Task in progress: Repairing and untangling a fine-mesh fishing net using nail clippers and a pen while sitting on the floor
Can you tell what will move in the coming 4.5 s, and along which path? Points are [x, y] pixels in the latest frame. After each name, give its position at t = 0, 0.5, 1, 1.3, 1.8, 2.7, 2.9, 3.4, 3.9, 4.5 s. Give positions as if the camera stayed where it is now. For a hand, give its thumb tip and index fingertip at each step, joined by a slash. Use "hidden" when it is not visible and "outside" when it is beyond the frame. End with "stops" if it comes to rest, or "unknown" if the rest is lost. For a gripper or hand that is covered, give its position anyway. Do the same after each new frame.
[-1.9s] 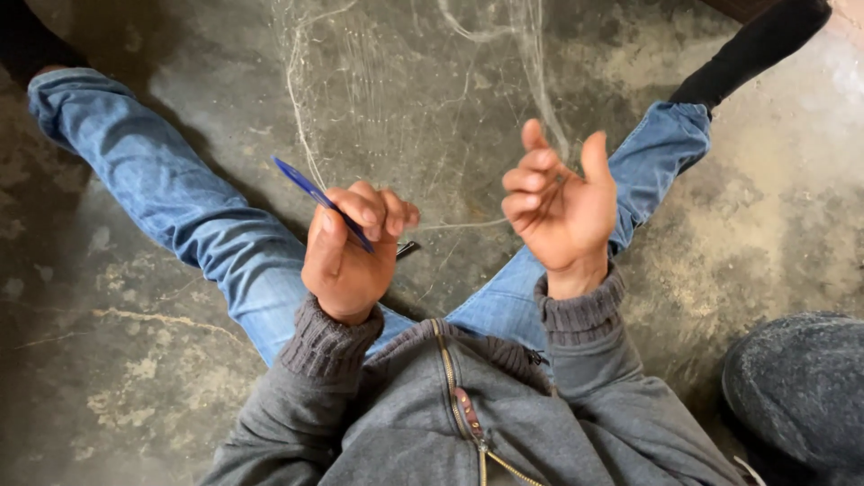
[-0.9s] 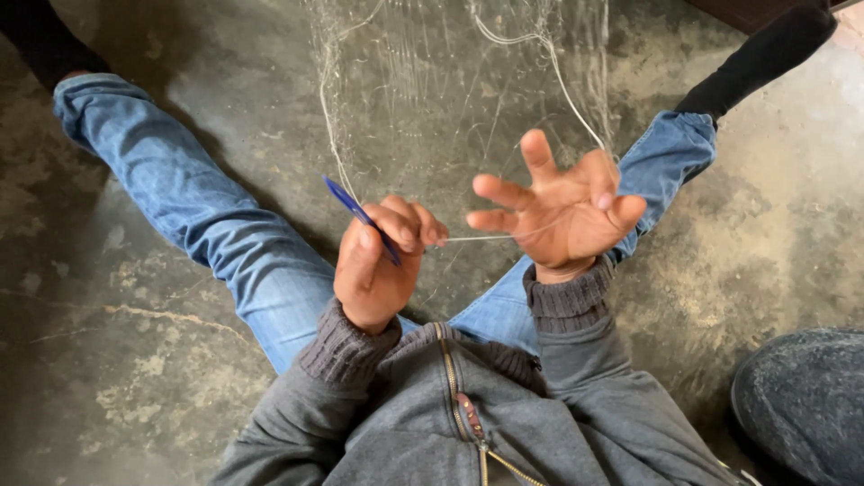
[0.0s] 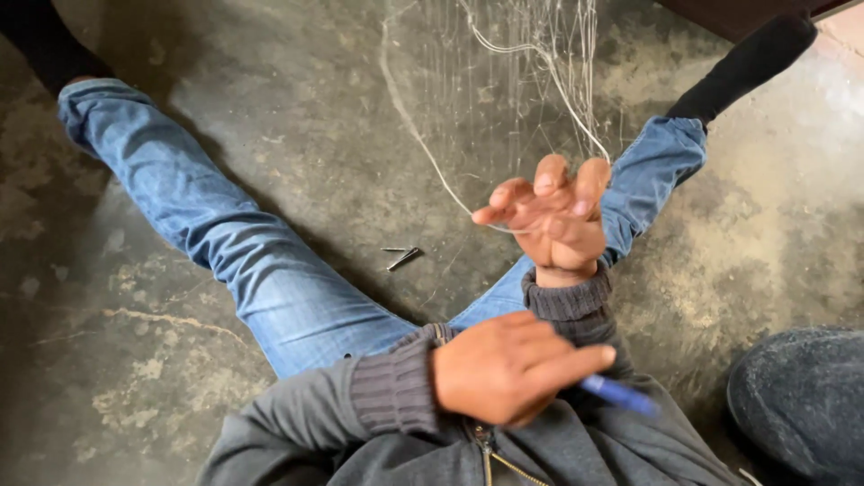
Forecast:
blue pen-like netting needle: [594, 385] [561, 337] [463, 261] [496, 214] [548, 232] [632, 451] [560, 424] [347, 207] [490, 200] [512, 247]
fine-mesh fishing net with white cord: [502, 108] [512, 106] [530, 96] [526, 102] [498, 90] [480, 112] [481, 110] [490, 111] stops
left hand: [563, 377]/[605, 355] [555, 350]/[559, 364] [464, 277]/[488, 274] [478, 212]/[485, 191] [536, 238]/[561, 210] [616, 470]/[658, 470] [550, 406]/[593, 396] [316, 219]/[330, 197] [467, 199]/[483, 189] [510, 263]/[524, 219]
right hand: [548, 221]/[578, 214] [574, 228]/[594, 211] [596, 237]/[617, 223] [568, 255]/[591, 241] [554, 264]/[575, 236] [535, 229]/[543, 211] [593, 182]/[546, 193] [622, 211]/[555, 208] [574, 247]/[548, 233] [602, 235]/[537, 249]

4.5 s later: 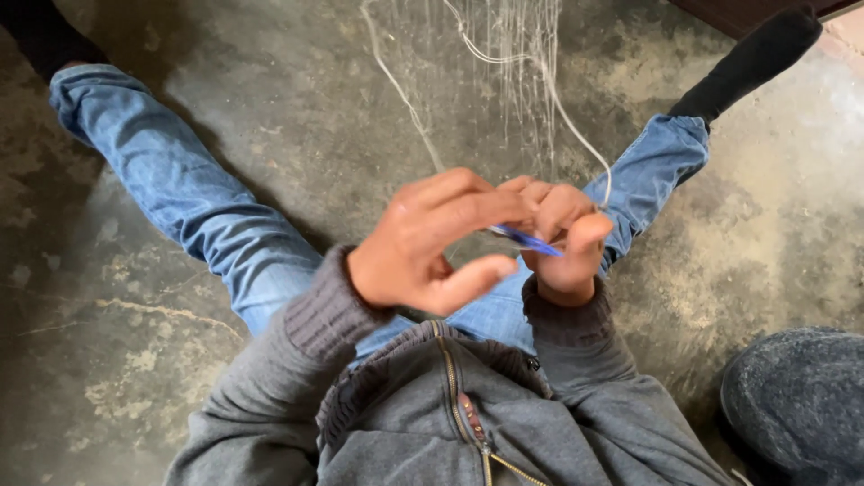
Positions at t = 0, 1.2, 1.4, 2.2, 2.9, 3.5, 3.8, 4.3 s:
blue pen-like netting needle: [513, 236] [461, 244] [501, 282] [557, 332] [496, 251] [559, 372] [556, 372] [566, 381]
fine-mesh fishing net with white cord: [493, 101] [511, 103] [505, 107] [506, 119] [500, 108] [505, 131] [503, 131] [503, 124]
left hand: [510, 253]/[526, 208] [477, 258]/[484, 232] [521, 286]/[532, 269] [564, 315]/[580, 304] [513, 244]/[555, 249] [551, 348]/[536, 347] [547, 351]/[542, 347] [558, 360]/[557, 352]
right hand: [604, 227]/[537, 241] [631, 212]/[577, 223] [629, 213]/[584, 216] [632, 243]/[578, 235] [609, 217]/[570, 221] [622, 232]/[578, 246] [631, 237]/[581, 251] [540, 235]/[567, 230]

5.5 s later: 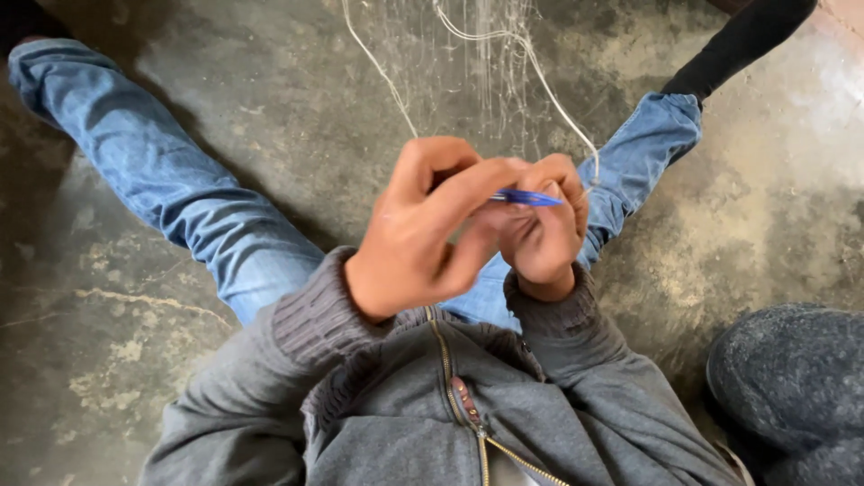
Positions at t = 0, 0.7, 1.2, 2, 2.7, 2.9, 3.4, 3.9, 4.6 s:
blue pen-like netting needle: [506, 196] [387, 174] [506, 367] [503, 190] [430, 180] [83, 66] [378, 239] [478, 360] [494, 186]
fine-mesh fishing net with white cord: [486, 84] [514, 88] [519, 96] [536, 89] [497, 78] [492, 76] [517, 81] stops
left hand: [482, 199]/[507, 172] [404, 189]/[384, 158] [500, 349]/[535, 332] [485, 196]/[507, 182] [435, 178]/[463, 161] [83, 83]/[101, 49] [381, 257]/[392, 229] [472, 347]/[505, 333] [466, 182]/[488, 168]
right hand: [550, 190]/[530, 196] [571, 173]/[557, 196] [559, 220]/[570, 223] [574, 186]/[580, 199] [531, 190]/[541, 207] [557, 182]/[541, 203] [562, 211]/[554, 226] [510, 218]/[552, 225] [563, 190]/[563, 203]

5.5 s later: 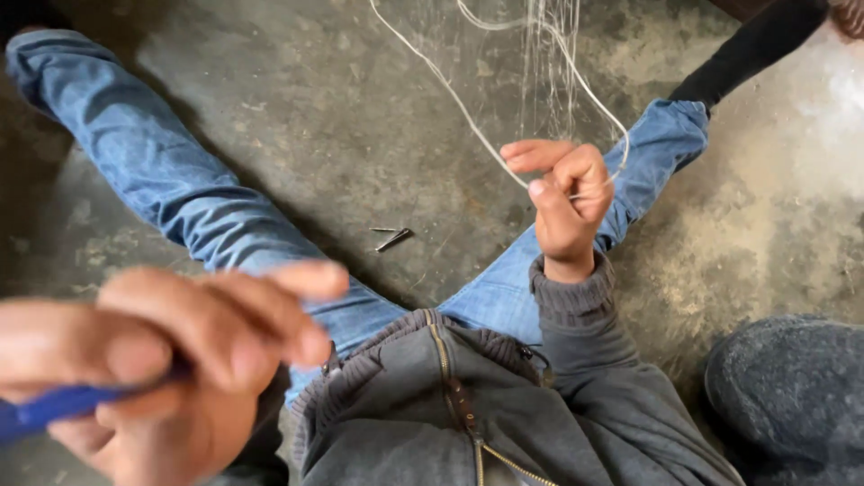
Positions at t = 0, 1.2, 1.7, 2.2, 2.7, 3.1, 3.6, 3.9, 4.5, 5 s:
blue pen-like netting needle: [88, 397] [410, 178] [397, 188] [408, 198] [369, 179] [440, 268] [551, 390] [631, 441] [522, 174] [495, 167]
fine-mesh fishing net with white cord: [529, 81] [478, 95] [472, 100] [477, 108] [487, 106] [496, 102] [507, 109] [497, 107] [511, 89] [491, 87]
left hand: [90, 414]/[202, 377] [419, 185]/[438, 193] [411, 198]/[425, 207] [423, 207]/[437, 211] [386, 178]/[407, 162] [444, 281]/[471, 274] [548, 402]/[569, 394] [611, 439]/[647, 431] [499, 167]/[516, 156] [478, 161]/[474, 158]
right hand: [535, 182]/[558, 191] [615, 144]/[601, 136] [603, 140]/[589, 148] [632, 170]/[619, 191] [603, 165]/[592, 183] [590, 171]/[578, 175] [598, 191]/[612, 185] [511, 217]/[589, 180] [537, 258]/[565, 225] [523, 267]/[541, 234]

